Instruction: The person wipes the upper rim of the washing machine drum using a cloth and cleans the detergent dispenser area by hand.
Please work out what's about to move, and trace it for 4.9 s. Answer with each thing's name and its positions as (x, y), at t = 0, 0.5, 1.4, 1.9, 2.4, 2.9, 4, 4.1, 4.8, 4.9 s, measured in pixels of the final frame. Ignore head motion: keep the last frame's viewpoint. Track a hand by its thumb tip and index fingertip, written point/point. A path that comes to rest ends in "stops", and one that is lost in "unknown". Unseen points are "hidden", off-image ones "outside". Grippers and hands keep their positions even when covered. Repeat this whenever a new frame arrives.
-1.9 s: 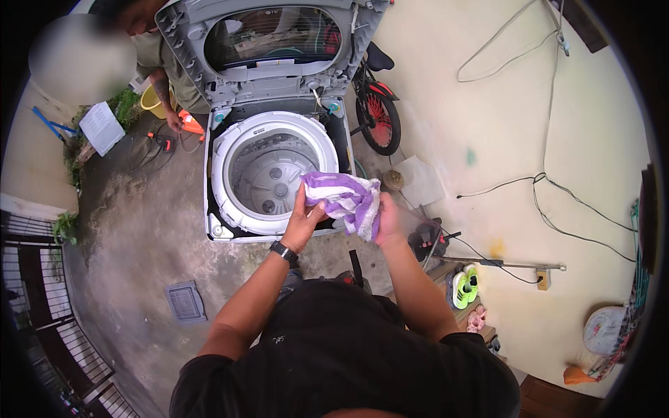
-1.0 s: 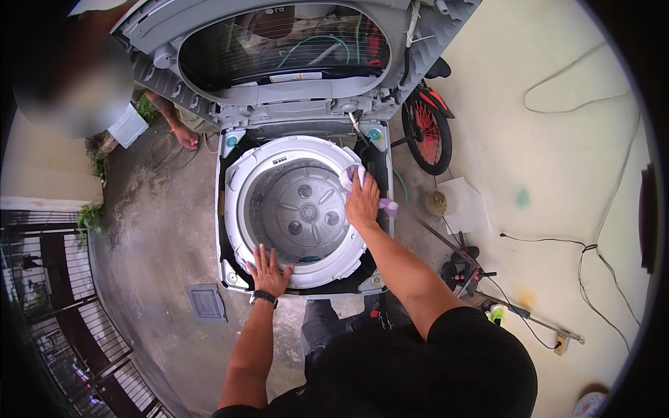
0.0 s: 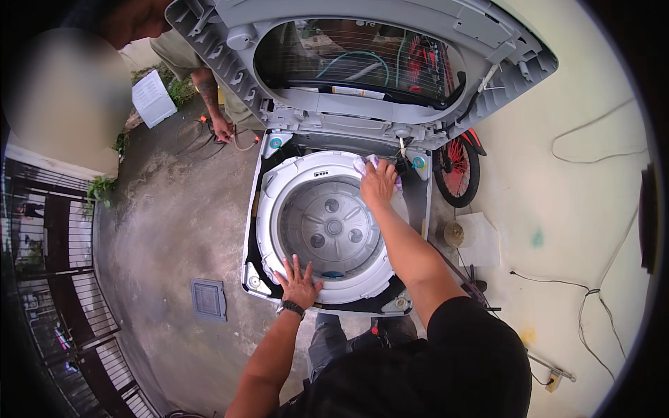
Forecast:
purple and white striped cloth: (372, 167) (335, 159) (311, 155) (281, 175) (322, 164) (275, 190) (265, 210) (263, 226) (280, 280) (285, 281)
left hand: (322, 282)/(309, 263) (323, 284)/(314, 272) (337, 283)/(331, 274) (335, 283)/(330, 277) (335, 284)/(331, 279) (334, 284)/(330, 281) (331, 284)/(327, 280) (330, 284)/(326, 278) (278, 303)/(283, 295) (261, 303)/(265, 295)
right hand: (368, 175)/(369, 170) (337, 172)/(339, 159) (307, 150)/(319, 148) (281, 188)/(283, 175) (319, 169)/(326, 158) (275, 197)/(281, 188) (274, 234)/(271, 225) (275, 248)/(270, 240) (301, 286)/(290, 280) (306, 288)/(294, 283)

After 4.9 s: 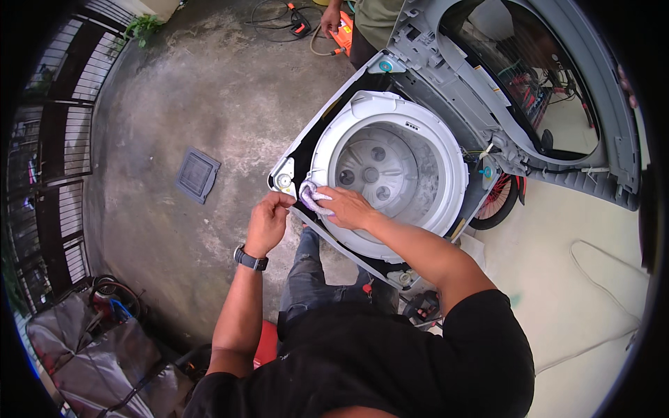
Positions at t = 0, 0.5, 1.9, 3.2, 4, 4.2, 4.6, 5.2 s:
purple and white striped cloth: (313, 198) (363, 246) (439, 181) (431, 201) (385, 157) (361, 189) (381, 233) (406, 298)
left hand: (283, 208)/(292, 202) (321, 187)/(322, 171) (315, 185)/(319, 166) (336, 224)/(340, 205) (335, 227)/(342, 208) (333, 227)/(340, 207) (365, 213)/(364, 211) (400, 278)/(398, 273)
right hand: (330, 215)/(320, 204) (378, 257)/(372, 253) (438, 192)/(438, 192) (434, 214)/(437, 203) (392, 176)/(392, 163) (363, 203)/(370, 188) (415, 251)/(408, 231) (376, 295)/(391, 280)

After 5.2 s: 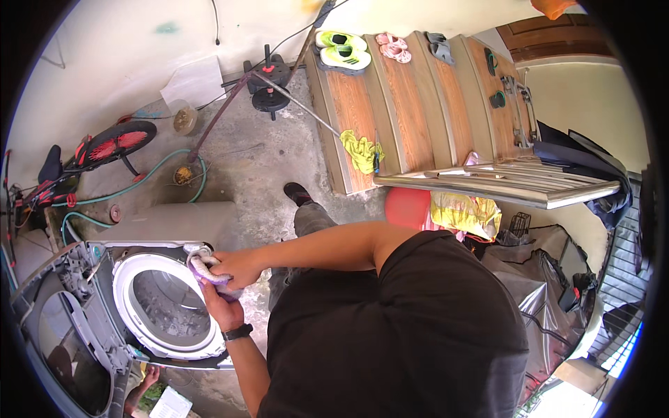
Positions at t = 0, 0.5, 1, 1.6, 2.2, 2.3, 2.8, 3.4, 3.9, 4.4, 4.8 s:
purple and white striped cloth: (208, 271) (285, 210) (361, 132) stops
yellow-green cloth: (362, 152) (362, 152) (365, 152) (322, 175) (147, 297) (139, 303) (168, 332) (159, 343) (187, 357) (200, 357) (135, 348)
left hand: (203, 280)/(206, 266) (284, 202)/(281, 197) (350, 153)/(341, 151) (328, 169)/(322, 156) (231, 353)/(225, 347) (239, 348)/(233, 343) (234, 346)/(231, 341) (234, 352)/(231, 349) (239, 355)/(235, 353) (256, 345)/(252, 343) (269, 342)/(265, 339)
right hand: (230, 288)/(213, 277) (346, 187)/(347, 182) (373, 170)/(378, 165) (339, 206)/(318, 155) (139, 314)/(133, 300) (139, 319)/(130, 304) (168, 341)/(156, 333) (158, 354)/(149, 353) (181, 360)/(177, 362) (195, 360)/(189, 362) (143, 357)/(137, 356)

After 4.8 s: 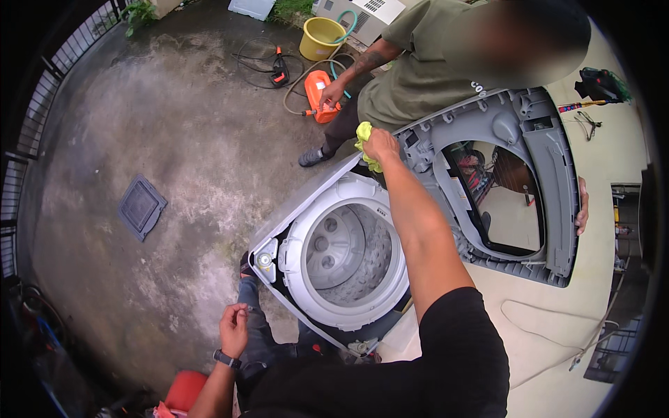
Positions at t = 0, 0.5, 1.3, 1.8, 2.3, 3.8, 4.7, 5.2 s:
yellow-green cloth: (367, 143) (308, 204) (357, 147) (362, 144) (306, 184) (260, 222) (338, 157) (349, 158)
left hand: (242, 310)/(245, 307) (264, 233)/(278, 220) (348, 154)/(359, 146) (364, 144)/(364, 132) (315, 183)/(316, 176) (272, 222)/(273, 212) (346, 161)/(340, 151) (354, 155)/(347, 145)
right hand: (360, 147)/(366, 138) (304, 214)/(323, 192) outside/(340, 417) (312, 417)/(314, 414) (305, 409)/(308, 404) (342, 390)/(345, 383) (321, 410)/(325, 405) (298, 417)/(303, 413)

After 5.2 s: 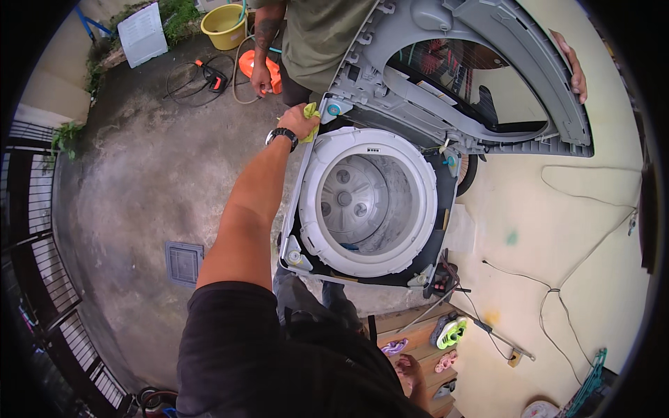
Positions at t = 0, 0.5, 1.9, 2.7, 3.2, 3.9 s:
yellow-green cloth: (310, 119) (276, 179) (303, 267) (313, 265) (302, 268) (355, 311)
left hand: (313, 115)/(302, 108) (294, 163)/(290, 164) (291, 263)/(284, 259) (303, 260)/(295, 261) (288, 260)/(282, 257) (361, 308)/(348, 301)
right hand: (397, 363)/(401, 356) (404, 357)/(405, 351) (432, 321)/(432, 312) (430, 315)/(431, 307) (431, 322)/(432, 313) (366, 305)/(365, 303)

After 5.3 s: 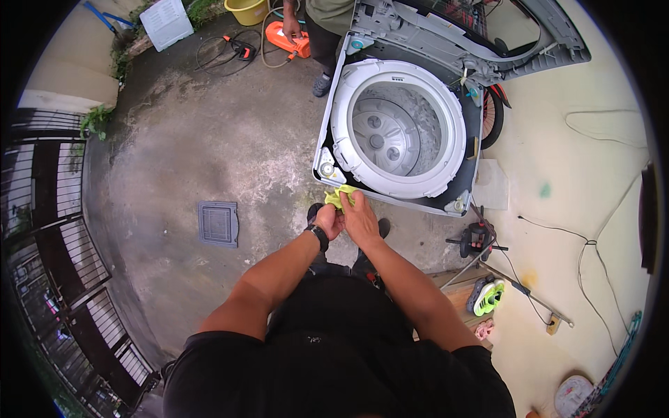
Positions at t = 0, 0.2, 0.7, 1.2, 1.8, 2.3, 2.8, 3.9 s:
yellow-green cloth: (341, 196) (347, 199) (342, 199) (357, 205) (388, 216) (422, 227) (401, 211) (400, 214)
left hand: (337, 202)/(347, 198) (343, 207)/(351, 203) (347, 209)/(355, 205) (351, 208)/(357, 208) (376, 210)/(376, 210) (396, 219)/(392, 217) (379, 216)/(375, 211) (349, 213)/(347, 212)
right hand: (347, 211)/(343, 193) (351, 211)/(349, 192) (359, 216)/(357, 197) (366, 218)/(367, 199) (402, 225)/(403, 209) (402, 226)/(406, 211) (432, 210)/(430, 208) (409, 203)/(409, 205)

